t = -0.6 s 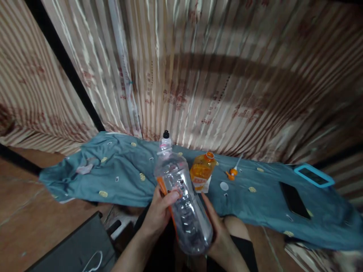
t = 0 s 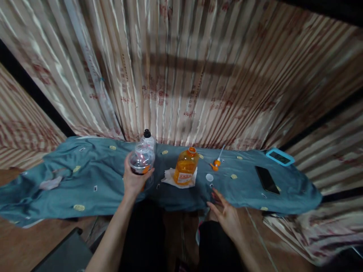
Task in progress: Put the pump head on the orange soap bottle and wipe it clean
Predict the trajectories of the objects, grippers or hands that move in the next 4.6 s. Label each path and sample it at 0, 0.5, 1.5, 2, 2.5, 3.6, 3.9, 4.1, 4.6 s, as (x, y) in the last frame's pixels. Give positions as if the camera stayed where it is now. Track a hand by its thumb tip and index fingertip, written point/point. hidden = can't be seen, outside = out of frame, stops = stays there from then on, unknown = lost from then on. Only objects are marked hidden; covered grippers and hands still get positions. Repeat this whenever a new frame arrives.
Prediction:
large clear plastic bottle with orange label: (142, 165) (139, 172) stops
orange pump head with tube: (216, 164) (216, 164) (216, 164) (272, 202) hidden (193, 144) stops
left hand: (152, 167)/(131, 153) (149, 180)/(118, 165) (194, 171)/(173, 150) (195, 170)/(175, 150) (194, 171)/(176, 151) (194, 172)/(178, 151) stops
right hand: (209, 201)/(213, 190) (209, 193)/(215, 182) (216, 168)/(211, 162) (269, 215)/(270, 195) unknown

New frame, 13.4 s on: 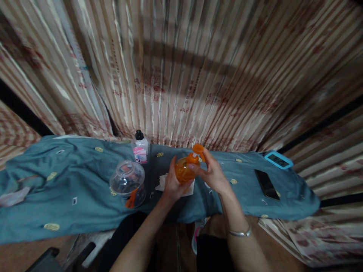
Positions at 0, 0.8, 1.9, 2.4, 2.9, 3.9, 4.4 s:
orange soap bottle: (185, 170) (183, 170) (184, 169) (180, 167) (176, 167) (181, 169) (182, 169)
orange pump head with tube: (196, 153) (194, 152) (194, 151) (183, 149) (181, 148) (191, 155) (192, 153)
white tissue: (175, 185) (175, 185) (175, 185) hidden hidden (178, 155) (197, 165)
left hand: (193, 179)/(176, 157) (193, 179)/(175, 156) (194, 179)/(171, 155) (187, 175)/(169, 154) (183, 173)/(165, 154) (187, 179)/(169, 155) (190, 177)/(165, 155)
right hand: (187, 164)/(190, 150) (186, 160)/(187, 154) (203, 186)/(209, 175) unknown

